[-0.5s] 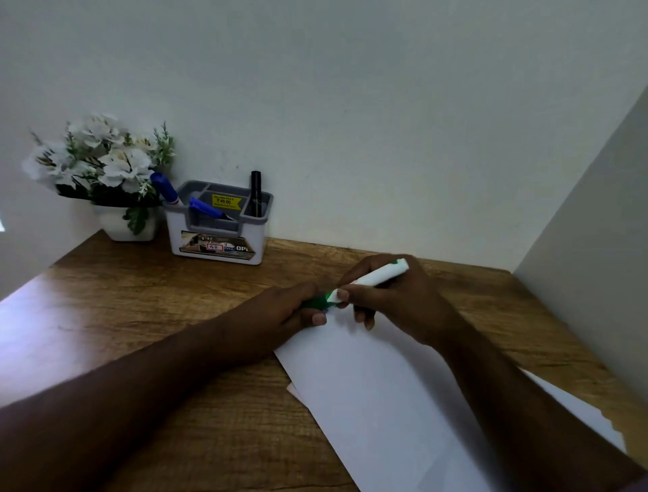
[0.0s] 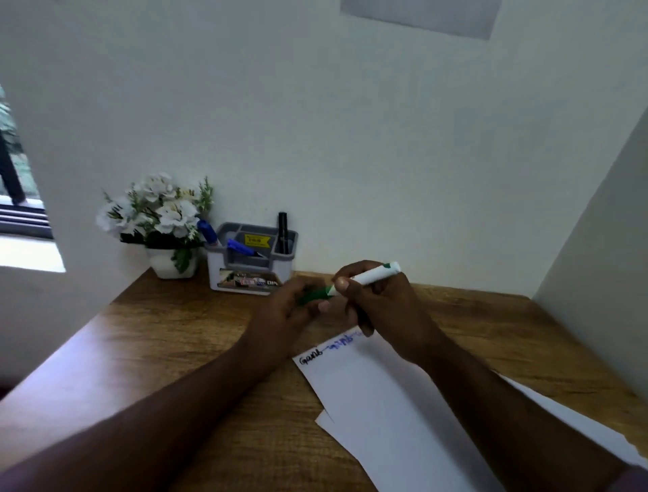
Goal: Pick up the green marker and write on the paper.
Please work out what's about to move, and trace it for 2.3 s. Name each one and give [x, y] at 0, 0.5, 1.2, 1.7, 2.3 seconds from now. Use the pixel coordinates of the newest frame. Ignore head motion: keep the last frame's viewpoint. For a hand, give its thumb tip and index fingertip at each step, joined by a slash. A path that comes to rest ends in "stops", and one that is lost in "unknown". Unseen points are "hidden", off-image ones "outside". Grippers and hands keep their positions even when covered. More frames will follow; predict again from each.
white marker with green cap: [352, 282] [243, 195] hidden hidden hidden
left hand: [328, 302]/[329, 283] [240, 265]/[240, 265] [256, 272]/[256, 274] [296, 312]/[285, 301] [292, 306]/[287, 295]
right hand: [339, 280]/[338, 284] [245, 210]/[236, 191] [259, 220]/[254, 198] [341, 325]/[344, 333] [340, 319]/[340, 311]

